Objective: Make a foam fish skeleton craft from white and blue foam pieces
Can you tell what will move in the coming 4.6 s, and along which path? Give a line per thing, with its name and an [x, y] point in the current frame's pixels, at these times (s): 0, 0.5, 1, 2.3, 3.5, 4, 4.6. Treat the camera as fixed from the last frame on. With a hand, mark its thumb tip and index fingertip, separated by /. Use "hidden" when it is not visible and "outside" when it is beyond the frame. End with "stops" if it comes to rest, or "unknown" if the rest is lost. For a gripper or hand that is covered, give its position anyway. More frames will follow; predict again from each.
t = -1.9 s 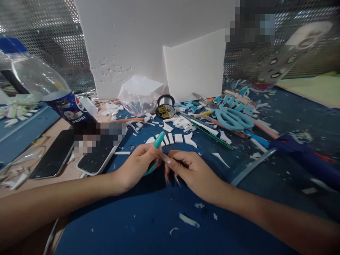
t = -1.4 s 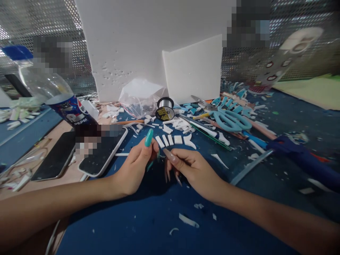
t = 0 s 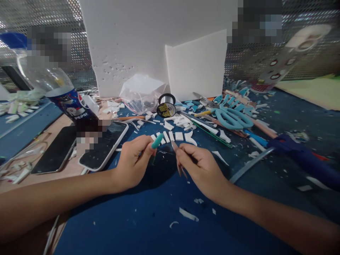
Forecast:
thin line strung with small beads: [167, 151] [167, 156] [173, 151] [178, 152] [165, 153] stops
left hand: [156, 141]/[151, 157] [163, 147]/[155, 162] [152, 146]/[152, 150] [157, 158]/[159, 160] [162, 145]/[159, 157] stops
right hand: [173, 148]/[182, 170] [170, 151]/[169, 169] [178, 145]/[181, 165] [178, 141]/[182, 158] [171, 158]/[177, 176] stops

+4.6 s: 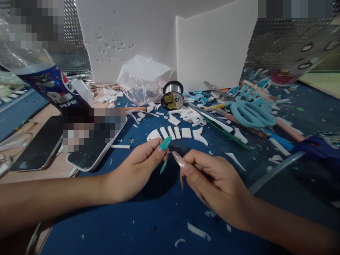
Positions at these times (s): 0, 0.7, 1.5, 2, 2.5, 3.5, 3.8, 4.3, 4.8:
thin line strung with small beads: [171, 156] [171, 152] [173, 155] [172, 152] [172, 153] [172, 155] [170, 155] [176, 163] [179, 158]
left hand: [167, 144]/[165, 160] [168, 141]/[165, 159] [171, 145]/[167, 161] [168, 141]/[165, 156] [168, 140]/[163, 155] [172, 143]/[161, 159] [167, 139]/[162, 163] [173, 152]/[167, 172] [169, 150]/[161, 171]
right hand: [178, 162]/[185, 183] [176, 154]/[183, 172] [178, 154]/[182, 171] [181, 155]/[186, 174] [182, 155]/[187, 176] [178, 157]/[186, 177] [177, 157]/[184, 177] [183, 161]/[179, 181] [198, 148]/[188, 176]

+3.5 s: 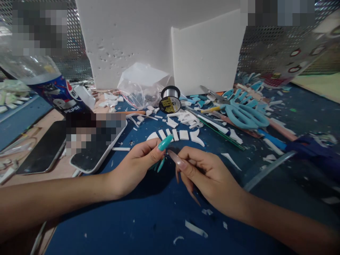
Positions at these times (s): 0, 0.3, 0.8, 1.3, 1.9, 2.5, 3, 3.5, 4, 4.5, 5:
thin line strung with small beads: [169, 156] [167, 156] [173, 163] [176, 158] [174, 167] [203, 171] [205, 171] [208, 171] [180, 157] stops
left hand: [169, 144]/[159, 160] [164, 141]/[160, 164] [170, 152]/[165, 171] [166, 151]/[159, 171] [171, 160]/[159, 179] [167, 155]/[161, 159] [168, 168]/[165, 171] [167, 156]/[161, 168] [170, 147]/[161, 161] [175, 152]/[162, 159] [176, 152]/[162, 159]
right hand: [174, 157]/[183, 176] [174, 157]/[181, 176] [178, 161]/[176, 180] [192, 148]/[184, 175] [172, 167]/[179, 192] [203, 138]/[201, 162] [200, 138]/[203, 166] [204, 137]/[204, 164] [194, 154]/[194, 176] [194, 154]/[187, 171] [193, 154]/[185, 171]

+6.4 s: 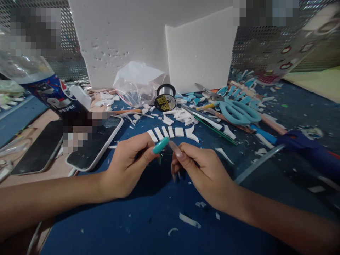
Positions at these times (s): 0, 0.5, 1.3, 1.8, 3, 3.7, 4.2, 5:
thin line strung with small beads: [170, 151] [171, 151] [194, 176] [195, 176] [168, 145] [168, 148] stops
left hand: [159, 145]/[153, 159] [152, 146]/[146, 160] [165, 159]/[157, 165] [160, 165]/[161, 167] [160, 139]/[159, 156] [162, 141]/[156, 152] stops
right hand: [175, 149]/[175, 170] [176, 145]/[177, 170] [182, 139]/[185, 156] [185, 137]/[186, 152] [177, 149]/[179, 169] [176, 150]/[182, 170] stops

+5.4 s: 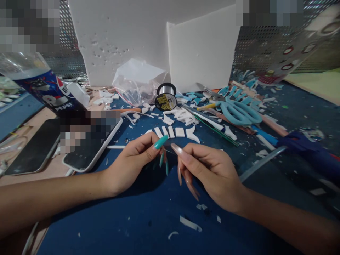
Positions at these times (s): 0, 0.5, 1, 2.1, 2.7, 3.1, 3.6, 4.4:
thin line strung with small beads: [169, 149] [168, 150] [169, 150] [169, 155] [169, 154] [199, 171] [198, 167] [166, 144]
left hand: [166, 143]/[158, 154] [166, 143]/[157, 155] [165, 144]/[159, 156] [158, 148]/[153, 163] [156, 151]/[150, 166] [166, 160]/[158, 158] [165, 156]/[159, 164] [158, 136]/[153, 147]
right hand: [177, 151]/[183, 172] [177, 152]/[183, 173] [176, 152]/[181, 173] [172, 152]/[173, 168] [174, 150]/[174, 170] [187, 136]/[185, 155] [185, 134]/[184, 152] [175, 145]/[186, 172]

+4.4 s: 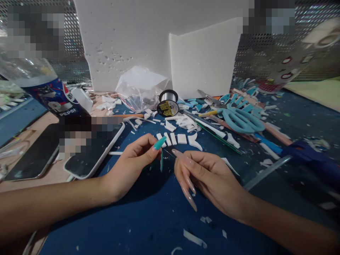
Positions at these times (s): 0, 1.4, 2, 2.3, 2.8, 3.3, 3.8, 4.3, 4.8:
thin line strung with small beads: [169, 153] [169, 159] [173, 162] [173, 160] [173, 161] [174, 169] [173, 172] [182, 181] [190, 189]
left hand: [161, 144]/[156, 155] [163, 146]/[159, 162] [168, 153]/[163, 166] [166, 152]/[161, 164] [167, 153]/[164, 161] [158, 160]/[151, 178] [153, 162]/[149, 178] [158, 160]/[153, 173] [155, 154]/[152, 167]
right hand: [179, 155]/[191, 183] [179, 156]/[193, 186] [177, 153]/[190, 182] [178, 152]/[187, 178] [177, 150]/[178, 173] [172, 160]/[178, 184] [176, 165]/[185, 186] [180, 164]/[180, 190] [216, 140]/[181, 154]

